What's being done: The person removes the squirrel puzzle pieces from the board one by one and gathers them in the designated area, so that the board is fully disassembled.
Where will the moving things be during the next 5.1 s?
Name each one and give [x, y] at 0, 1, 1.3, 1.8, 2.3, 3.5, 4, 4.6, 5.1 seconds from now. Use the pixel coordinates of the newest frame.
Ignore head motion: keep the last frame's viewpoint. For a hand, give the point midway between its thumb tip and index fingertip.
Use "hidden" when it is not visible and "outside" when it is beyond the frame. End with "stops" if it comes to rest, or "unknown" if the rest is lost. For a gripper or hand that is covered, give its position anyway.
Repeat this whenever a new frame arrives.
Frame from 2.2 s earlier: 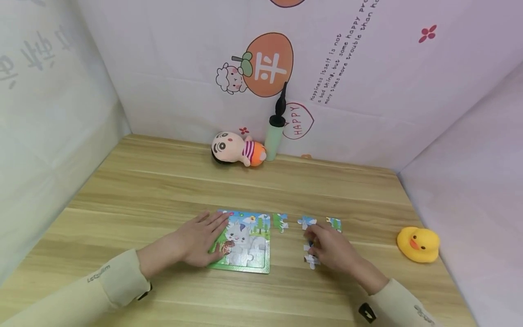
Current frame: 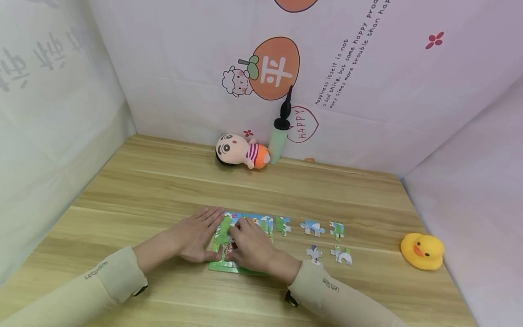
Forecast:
green puzzle piece with squirrel cheek and acorn: [226, 239] [229, 236] [260, 228] [284, 247] [284, 250] hidden [289, 250] stops
right hand: [232, 247] [237, 235] [265, 228] [290, 243] [290, 247] [266, 258] [258, 260] stops

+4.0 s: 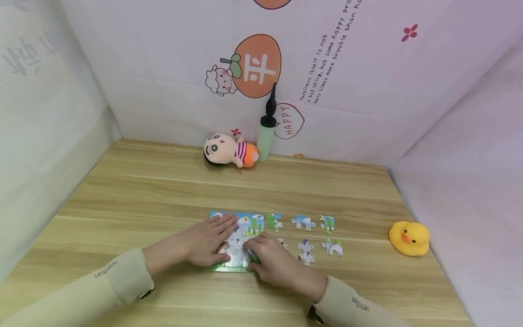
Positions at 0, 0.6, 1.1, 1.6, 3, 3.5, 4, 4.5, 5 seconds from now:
green corner puzzle piece with gray tail: [252, 257] [252, 255] [251, 256] [251, 256] [326, 270] [338, 278] stops
right hand: [249, 258] [249, 258] [250, 257] [250, 257] [327, 262] [341, 272] [340, 272] [340, 272] [337, 268]

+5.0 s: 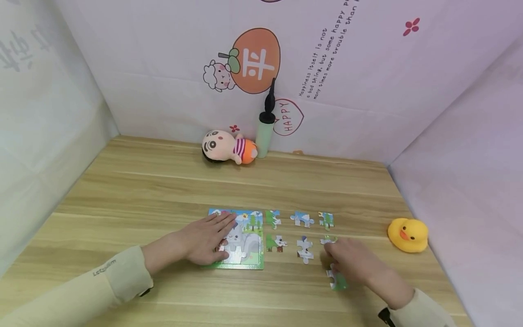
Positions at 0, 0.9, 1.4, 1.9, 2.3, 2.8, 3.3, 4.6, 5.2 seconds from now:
gray squirrel body puzzle piece: [235, 256] [235, 256] [229, 254] [230, 254] [229, 253] [259, 248] [302, 274] [309, 279] [310, 280]
left hand: [238, 238] [227, 230] unknown
right hand: [335, 265] [241, 250] [238, 255] [235, 253] [233, 254] [268, 249] [308, 270] [316, 275] [315, 273]

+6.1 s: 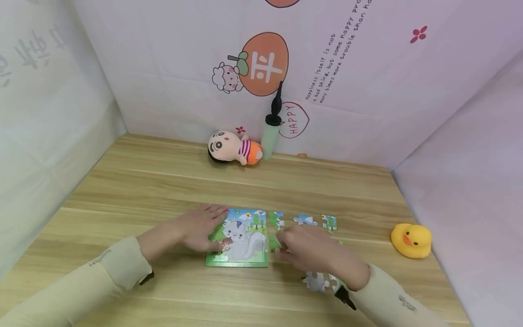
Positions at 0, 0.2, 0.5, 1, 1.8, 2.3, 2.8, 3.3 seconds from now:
green corner puzzle piece with brown acorn: [221, 254] [221, 254] [221, 254] [216, 254] [216, 255] [220, 270] [221, 272] hidden
left hand: [232, 228] [227, 228] [222, 234] stops
right hand: [287, 255] [255, 243] [228, 251] [220, 256] [219, 248] [224, 258] [222, 264] unknown

